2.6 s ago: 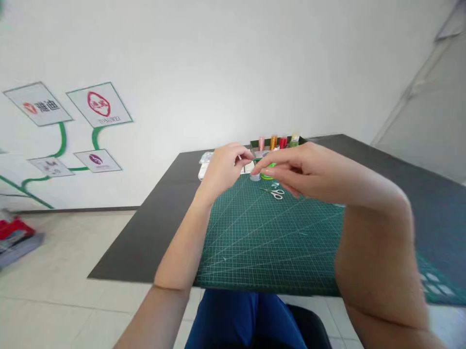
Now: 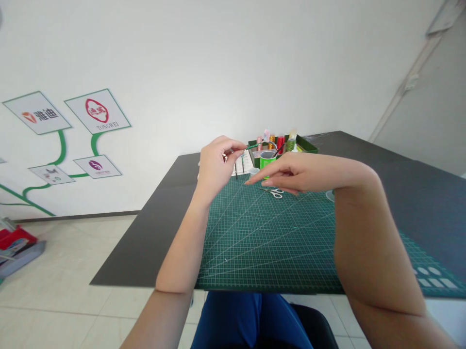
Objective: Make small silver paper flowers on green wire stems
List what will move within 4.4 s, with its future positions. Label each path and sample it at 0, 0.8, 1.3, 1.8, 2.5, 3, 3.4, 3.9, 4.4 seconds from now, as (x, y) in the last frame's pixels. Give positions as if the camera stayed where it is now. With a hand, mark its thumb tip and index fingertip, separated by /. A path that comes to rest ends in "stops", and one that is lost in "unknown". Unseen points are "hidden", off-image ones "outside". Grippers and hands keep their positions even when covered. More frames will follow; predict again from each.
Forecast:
silver paper flower on green wire stem: (262, 142) (267, 156) (277, 169) (282, 163) (281, 147) (280, 145) (280, 144) (276, 138) (271, 134)
left hand: (240, 150)/(248, 150) (245, 159)/(254, 164) (252, 167)/(260, 172) (257, 164)/(262, 168) (259, 154)/(258, 157) (259, 150)/(263, 152) (260, 151)/(262, 154) (256, 149)/(257, 150) (253, 148)/(252, 147)
right hand: (262, 187)/(246, 189) (278, 173)/(253, 173) (282, 146)/(263, 139) (277, 152)/(262, 148) (268, 161)/(259, 165) (266, 166)/(265, 172) (269, 158)/(259, 157) (278, 136)/(273, 135) (282, 143)/(281, 143)

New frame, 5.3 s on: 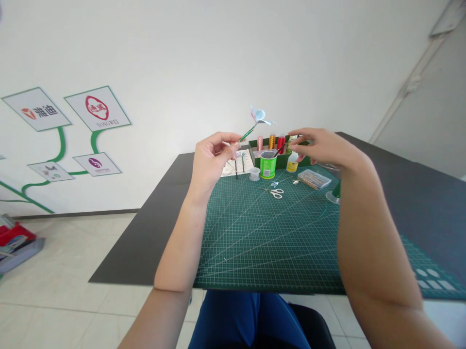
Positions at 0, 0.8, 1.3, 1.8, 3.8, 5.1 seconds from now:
silver paper flower on green wire stem: (255, 124) (250, 120) (250, 127) (266, 153) (284, 155) (253, 144)
left hand: (242, 143)/(244, 139) (236, 137)/(239, 134) (231, 142)/(239, 139) (245, 157)/(252, 159) (260, 159)/(260, 162) (230, 151)/(235, 153)
right hand: (286, 151)/(283, 137) (254, 140)/(243, 143) (251, 161)/(241, 160) (272, 153)/(259, 150) (267, 155)/(259, 152) (254, 194)/(236, 195)

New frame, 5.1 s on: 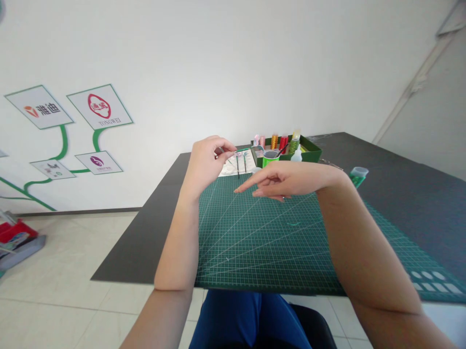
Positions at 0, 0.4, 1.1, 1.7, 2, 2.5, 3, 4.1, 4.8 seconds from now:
silver paper flower on green wire stem: (253, 146) (256, 152) (264, 172) (278, 180) (280, 166) (269, 143) (261, 134) (259, 134) (254, 129)
left hand: (230, 153)/(236, 155) (235, 157)/(240, 160) (242, 170)/(248, 175) (257, 175)/(257, 180) (256, 167)/(256, 170) (243, 150)/(246, 152) (238, 144)/(242, 145) (235, 148)/(241, 147) (235, 142)/(239, 143)
right hand: (254, 196)/(236, 196) (265, 202)/(239, 200) (275, 167)/(249, 152) (278, 145)/(262, 134) unknown

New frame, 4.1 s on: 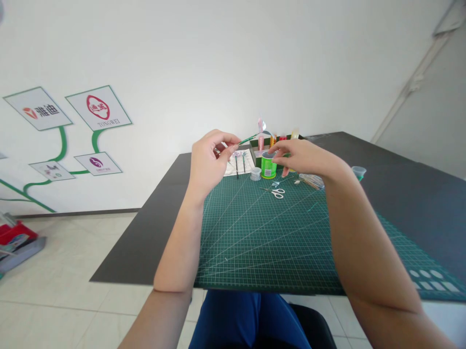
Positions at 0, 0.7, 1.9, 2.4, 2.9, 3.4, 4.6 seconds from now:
silver paper flower on green wire stem: (258, 133) (253, 128) (277, 173) (281, 156) (276, 144) (264, 139) (267, 171)
left hand: (234, 147)/(240, 146) (233, 141)/(238, 142) (252, 171)/(258, 175) (253, 161)/(258, 163) (248, 152)/(253, 154) (238, 148)/(246, 149) (242, 166)/(250, 174)
right hand: (269, 163)/(262, 156) (243, 160)/(230, 155) (281, 133)/(268, 130) (264, 149)/(254, 148) (256, 167)/(247, 165) (258, 182)/(243, 182) (275, 176)/(248, 166)

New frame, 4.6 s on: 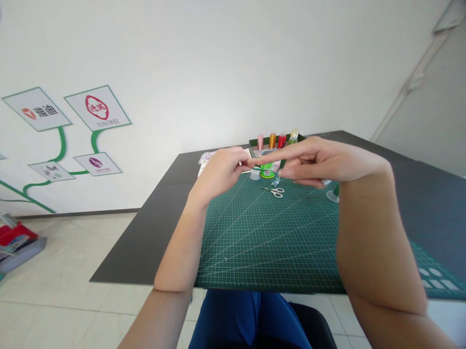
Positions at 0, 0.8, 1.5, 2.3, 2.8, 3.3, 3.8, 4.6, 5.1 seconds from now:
silver paper flower on green wire stem: (269, 170) (283, 173) (280, 148) (276, 139) (273, 137) (267, 130) (263, 129) (250, 118) (256, 131)
left hand: (244, 166)/(252, 173) (258, 168)/(261, 173) (251, 151)/(255, 155) (247, 148)/(256, 146) (244, 147)/(252, 149) (243, 142)/(245, 144) (244, 142)/(244, 143) (236, 133)/(238, 133) (236, 141)/(241, 143)
right hand: (278, 175)/(250, 165) (279, 149)/(261, 138) (264, 165)/(255, 173) (266, 167)/(247, 162) (269, 166)/(249, 161) (288, 136)/(280, 136) (275, 165)/(262, 147) (248, 152)/(230, 146) (254, 163)/(236, 164)

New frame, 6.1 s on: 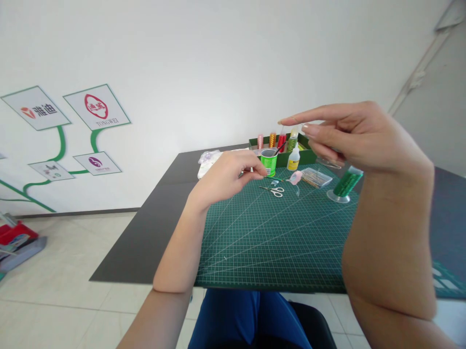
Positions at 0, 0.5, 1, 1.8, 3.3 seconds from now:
silver paper flower on green wire stem: (288, 179) (302, 170) (292, 141) (263, 127) (260, 142)
left hand: (261, 174)/(265, 181) (274, 168)/(268, 172) (263, 148)/(257, 153) (238, 139)/(240, 142) (236, 146)/(244, 148)
right hand: (302, 133)/(280, 127) (284, 135)/(267, 132) unknown

